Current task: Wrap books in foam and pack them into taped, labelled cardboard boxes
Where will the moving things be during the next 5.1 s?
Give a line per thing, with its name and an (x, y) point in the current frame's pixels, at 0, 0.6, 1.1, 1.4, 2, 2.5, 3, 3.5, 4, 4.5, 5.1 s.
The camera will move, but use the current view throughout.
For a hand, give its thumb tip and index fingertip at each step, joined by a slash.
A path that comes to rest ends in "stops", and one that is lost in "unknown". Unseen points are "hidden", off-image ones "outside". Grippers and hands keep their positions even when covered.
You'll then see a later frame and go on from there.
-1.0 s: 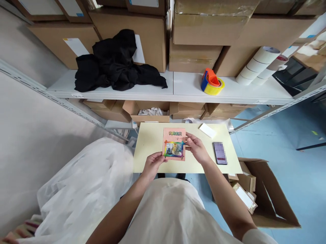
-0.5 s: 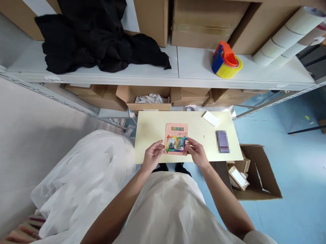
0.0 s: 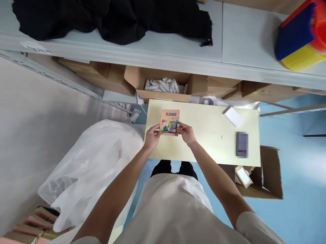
small pink book: (170, 123) (157, 110) stops
orange and blue tape dispenser: (303, 37) (303, 37) (303, 37) (303, 37) (297, 42) (306, 41) (231, 140) (223, 138) stops
left hand: (162, 131)/(162, 126) (150, 118)/(152, 114) (150, 117)/(149, 112) (167, 116)/(167, 114) (299, 53)/(282, 37) (323, 51)/(305, 39) (234, 149)/(226, 136) (227, 147)/(220, 138) (226, 149)/(217, 140) (208, 162)/(205, 155) (168, 196)/(166, 183)
right hand: (177, 128)/(174, 123) (163, 114)/(162, 115) (166, 116)/(166, 113) (195, 125)/(193, 124) outside outside (237, 150)/(242, 141) (228, 147)/(233, 139) (229, 149)/(236, 140) (233, 158)/(231, 149) (186, 167)/(181, 168)

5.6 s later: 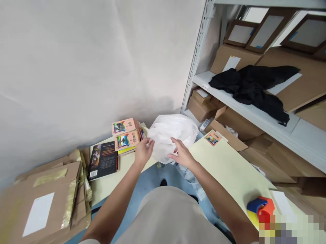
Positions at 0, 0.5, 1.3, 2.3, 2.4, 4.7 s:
white foam sheet: (162, 142) (180, 134) (229, 139) (220, 167) (221, 167) (211, 161)
left hand: (153, 141)/(153, 141) (185, 143)/(186, 138) (201, 128)/(201, 129) (217, 155)/(221, 147) (216, 155)/(220, 147) (215, 141)/(214, 141)
right hand: (169, 154)/(170, 138) (193, 133)/(192, 133) (295, 150)/(287, 144) unknown

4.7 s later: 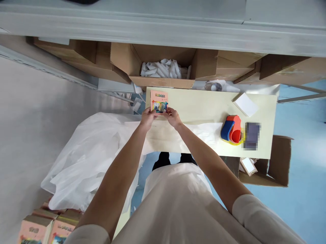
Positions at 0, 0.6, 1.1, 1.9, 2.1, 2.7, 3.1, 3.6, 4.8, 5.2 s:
small pink book: (159, 102) (202, 140) (206, 138) (204, 138) (203, 139) (221, 136) (210, 133) (207, 133) (198, 132) (197, 132)
white foam sheet: (171, 136) (171, 136) (172, 134) (170, 136) (170, 135) (182, 129) (177, 127) (177, 126) (178, 131) (177, 130)
left hand: (157, 110)/(158, 108) (194, 145)/(191, 137) (198, 147)/(197, 136) (197, 151)/(196, 138) (197, 151)/(197, 138) (223, 152)/(220, 140) (198, 137)/(199, 135) (194, 140)/(193, 131) unknown
right hand: (163, 112)/(164, 110) (206, 144)/(204, 144) (210, 146)/(211, 140) (215, 139)/(208, 140) (208, 140)/(206, 140) (218, 143)/(220, 141) (203, 145)/(200, 137) (205, 143)/(204, 138) (199, 140)/(201, 135) (200, 138)/(202, 134)

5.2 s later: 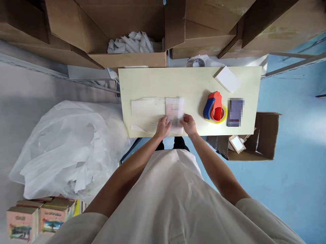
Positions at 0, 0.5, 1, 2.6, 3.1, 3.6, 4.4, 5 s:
small pink book: (175, 113) (182, 115) (170, 114) (162, 114) (134, 88) (133, 85) hidden hidden
white foam sheet: (158, 115) (166, 114) (164, 114) (162, 115) (135, 89) (133, 85) stops
left hand: (170, 122)/(168, 117) (177, 122)/(179, 119) (166, 120)/(163, 117) (165, 131)/(158, 123) (142, 107)/(133, 100) (137, 104)/(128, 94) (153, 138)/(151, 129) (133, 209)/(129, 206)
right hand: (180, 120)/(183, 116) (181, 120)/(186, 117) (176, 123)/(179, 117) (170, 126)/(170, 118) (143, 105)/(141, 99) unknown

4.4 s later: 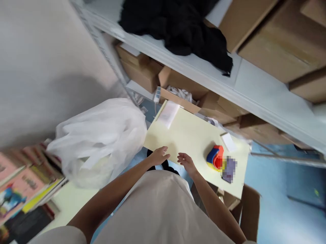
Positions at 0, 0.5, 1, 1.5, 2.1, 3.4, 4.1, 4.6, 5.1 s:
small cardboard box with white label: hidden outside outside outside outside outside (181, 170) (193, 152) (194, 149)
left hand: (170, 155)/(169, 148) (113, 224)/(108, 219) outside unknown
right hand: (179, 157)/(179, 154) (132, 185)/(130, 180) outside outside outside (100, 236)/(98, 231) (200, 177)/(198, 174) (204, 161)/(204, 159) (210, 152)/(210, 153)

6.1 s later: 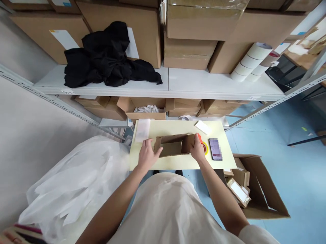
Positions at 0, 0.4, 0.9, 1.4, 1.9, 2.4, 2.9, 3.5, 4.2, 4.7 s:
orange and blue tape dispenser: (202, 144) (202, 144) (202, 144) (202, 144) (202, 144) (202, 144) (202, 144) (202, 144) (199, 144) (186, 139)
small cardboard box with white label: (173, 145) (166, 148) (172, 145) (170, 150) (172, 147) (172, 149) stops
left hand: (163, 150)/(157, 143) (146, 149)/(147, 146) (155, 144)/(157, 144) (154, 152)/(158, 147) (159, 153)/(159, 148) (159, 153)/(159, 146) (159, 150)/(161, 141) (170, 157)/(170, 147) (170, 160)/(172, 148) (168, 159)/(172, 149)
right hand: (192, 146)/(196, 135) (187, 147)/(184, 145) (191, 146)/(188, 141) (183, 153)/(182, 144) (187, 148)/(189, 154) (186, 150)/(187, 155) (185, 150)/(182, 140) (181, 157)/(183, 143) (192, 147)/(195, 148) (191, 132)/(195, 141)

